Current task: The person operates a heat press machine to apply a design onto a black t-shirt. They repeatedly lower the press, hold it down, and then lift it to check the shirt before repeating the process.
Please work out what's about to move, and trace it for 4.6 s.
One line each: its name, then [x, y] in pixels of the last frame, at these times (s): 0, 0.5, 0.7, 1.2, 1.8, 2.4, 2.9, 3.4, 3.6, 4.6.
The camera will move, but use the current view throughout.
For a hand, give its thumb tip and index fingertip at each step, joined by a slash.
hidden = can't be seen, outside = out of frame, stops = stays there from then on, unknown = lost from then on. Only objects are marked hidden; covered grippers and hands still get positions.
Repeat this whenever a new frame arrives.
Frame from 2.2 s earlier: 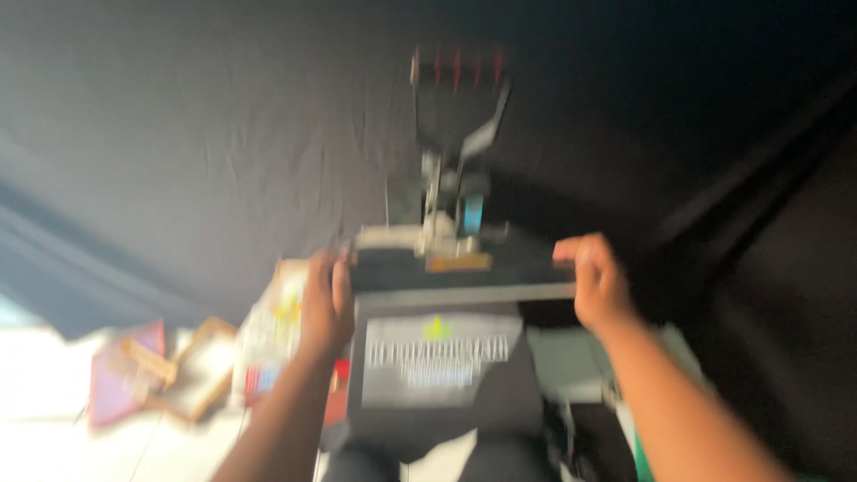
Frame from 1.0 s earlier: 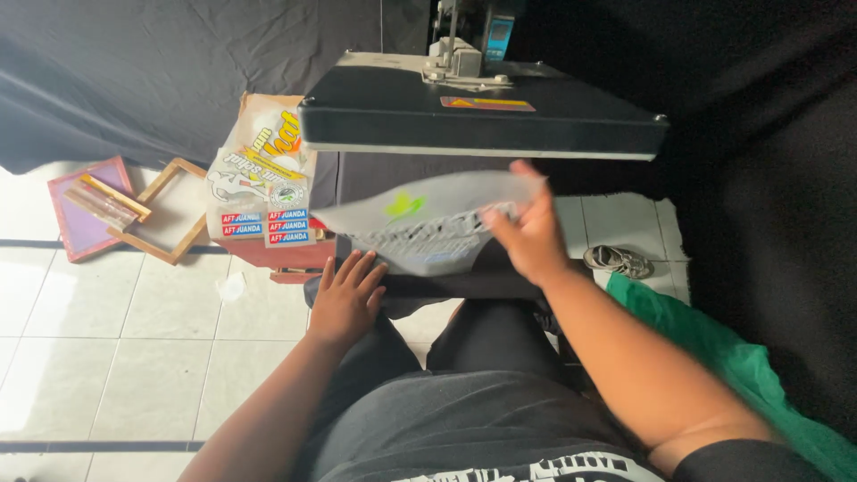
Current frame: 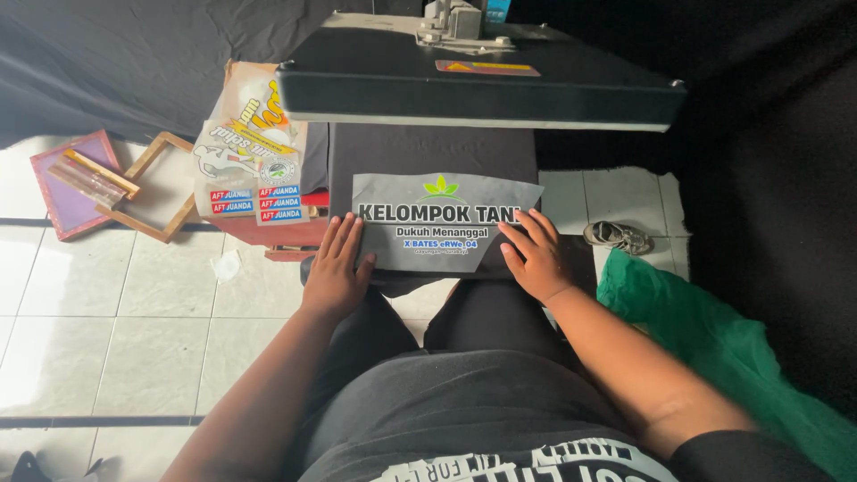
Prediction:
black heat press lid with handle: [475, 66] [475, 66] [475, 66] [475, 66] [475, 66] [475, 66] [475, 66] [475, 66] [475, 66] [460, 117]
left hand: [373, 260]/[362, 224] [371, 262]/[355, 225] [369, 262]/[355, 224] [367, 262]/[354, 226] [367, 261]/[353, 226] [370, 262]/[358, 226] [366, 260]/[353, 223] [328, 264]/[314, 232] [269, 186]/[267, 193] [317, 135]/[304, 161]
right hand: [503, 245]/[500, 224] [503, 248]/[502, 225] [504, 247]/[503, 223] [488, 275]/[491, 238] [513, 271]/[520, 234] [514, 265]/[518, 227] [512, 264]/[510, 226] [546, 250]/[552, 224] [611, 189]/[607, 182] [606, 141]/[614, 173]

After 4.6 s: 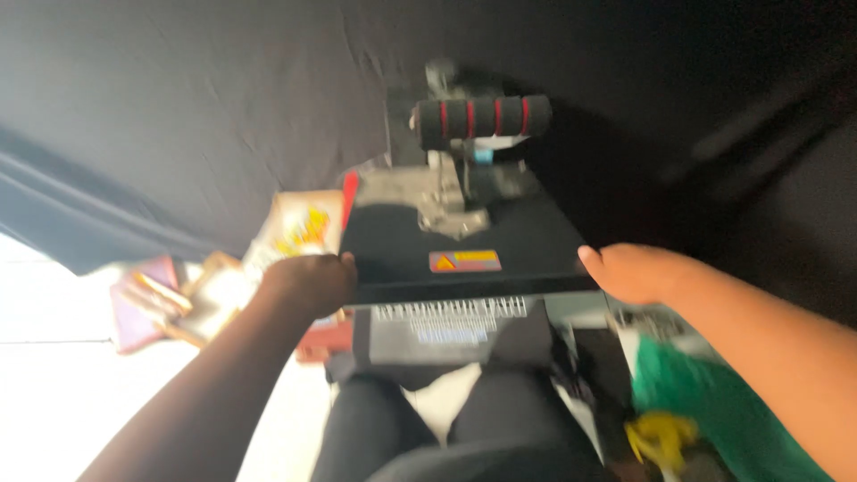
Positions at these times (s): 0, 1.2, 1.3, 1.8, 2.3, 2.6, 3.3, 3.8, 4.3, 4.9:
black heat press lid with handle: [458, 234] [454, 288] [454, 288] [452, 280] stops
left hand: [346, 256]/[335, 277] [370, 329]/[368, 288] [388, 314]/[387, 266] [436, 307]/[420, 272] [433, 309]/[408, 263] [435, 308]/[415, 272] [436, 307]/[416, 273] [434, 311]/[414, 270] [433, 310]/[402, 261] [434, 307]/[411, 267]
right hand: [584, 242]/[601, 267] [568, 320]/[562, 279] [538, 306]/[524, 258] [491, 300]/[484, 268] [491, 303]/[496, 254] [491, 303]/[483, 271] [489, 304]/[482, 272] [494, 306]/[491, 264] [494, 304]/[492, 259] [495, 305]/[487, 267]

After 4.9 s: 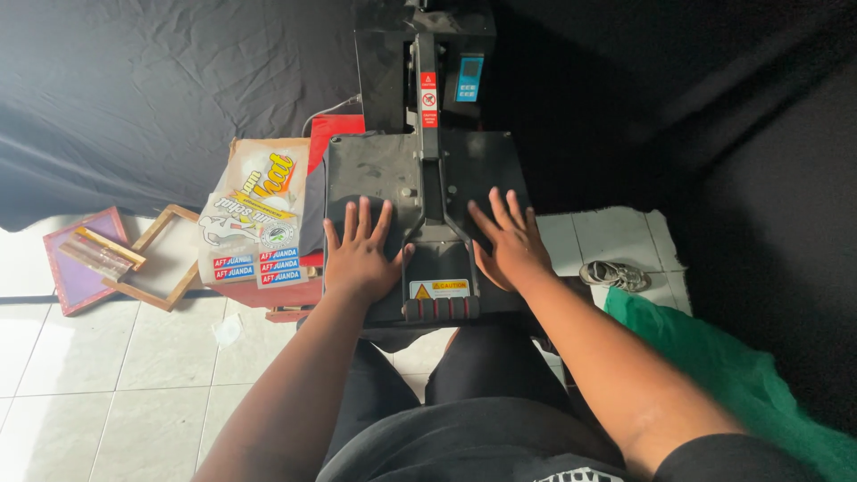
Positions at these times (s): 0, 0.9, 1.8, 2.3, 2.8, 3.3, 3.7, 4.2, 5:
right hand: [478, 248]/[471, 208] [466, 247]/[486, 190] [463, 254]/[476, 201] [465, 250]/[481, 191] [468, 251]/[467, 207] [473, 251]/[464, 214] [471, 249]/[474, 196] stops

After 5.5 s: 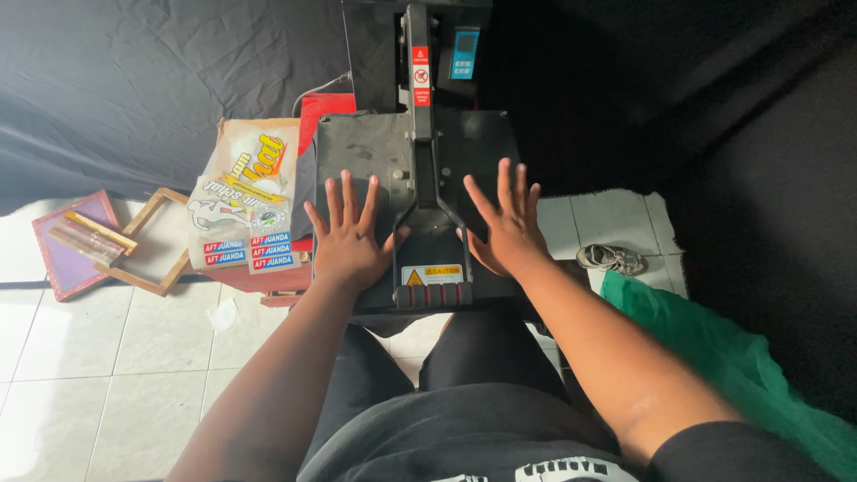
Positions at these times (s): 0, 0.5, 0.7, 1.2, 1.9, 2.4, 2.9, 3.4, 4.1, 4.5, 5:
left hand: [406, 230]/[372, 178] [408, 230]/[385, 194] [405, 230]/[373, 177] [406, 230]/[383, 191] [408, 233]/[378, 184] [408, 235]/[385, 198] [401, 288]/[387, 234] [386, 286]/[371, 243] [361, 254]/[361, 206] [403, 256]/[377, 213] [393, 255]/[372, 215]
right hand: [469, 233]/[465, 178] [468, 233]/[459, 194] [469, 231]/[473, 174] [470, 234]/[462, 189] [464, 233]/[465, 184] [465, 234]/[462, 190] [474, 262]/[470, 220] [485, 289]/[490, 242] [472, 229]/[477, 191] [448, 296]/[433, 266] [442, 296]/[436, 279]

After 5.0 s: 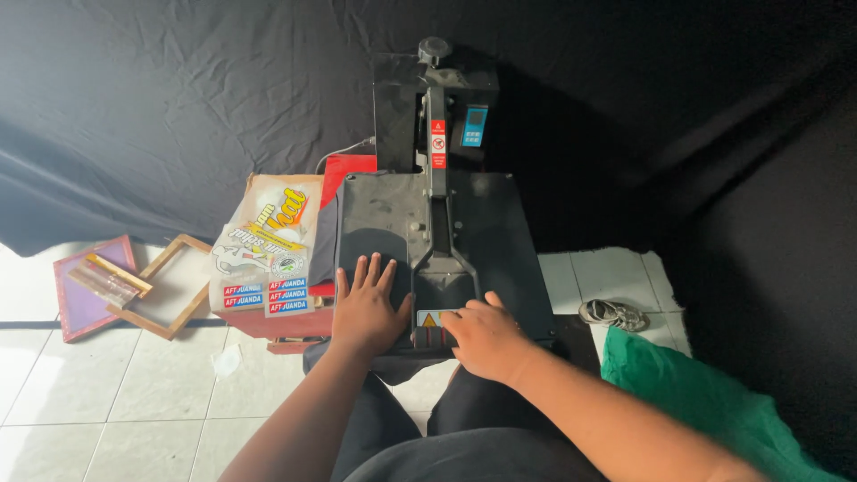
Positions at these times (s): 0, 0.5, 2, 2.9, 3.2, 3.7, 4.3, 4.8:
black heat press lid with handle: [439, 256] [438, 257] [443, 257] [444, 259] [445, 251] [451, 194] [453, 175] [460, 184]
left hand: [412, 299]/[394, 263] [411, 301]/[392, 265] [337, 341]/[345, 309] [337, 338]/[345, 309] [331, 321]/[342, 293] [315, 210]/[335, 198] [310, 221]/[312, 204] [398, 331]/[386, 302]
right hand: [454, 341]/[448, 325] [455, 348]/[454, 317] [556, 330]/[553, 333] [558, 330]/[552, 332] [571, 313]/[561, 316] [594, 208]/[569, 203] [596, 206]/[584, 205] [510, 282]/[511, 284]

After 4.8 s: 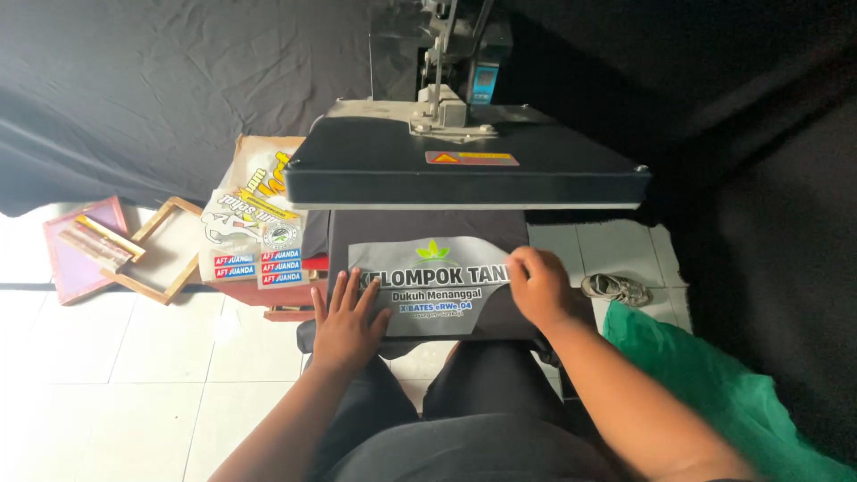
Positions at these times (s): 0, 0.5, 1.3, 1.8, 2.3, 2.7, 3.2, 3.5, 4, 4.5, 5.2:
KELOMPOK TANI transfer sheet: [433, 285] [431, 249] [430, 234] stops
black t-shirt: [433, 278] [433, 278] [433, 278] [433, 278] [433, 278] [441, 282] [444, 280] [443, 277] [446, 281] [436, 291] [441, 294]
left hand: [389, 315]/[378, 283] [389, 272]/[377, 241] [390, 268]/[378, 244] [392, 270]/[371, 244] [318, 250]/[311, 255] [310, 249]/[316, 259] [305, 244]/[310, 248] [291, 240]/[285, 236] [324, 275]/[321, 281] [300, 329]/[301, 330] [299, 331]/[291, 335]
right hand: [511, 264]/[512, 267] [475, 270]/[472, 249] [470, 275]/[465, 252] [473, 276]/[469, 250] [553, 247]/[555, 243] [536, 249]/[519, 266] [547, 230]/[535, 242] [570, 226]/[559, 237] [543, 275]/[532, 287] [551, 332]/[556, 331] [559, 329]/[558, 315]

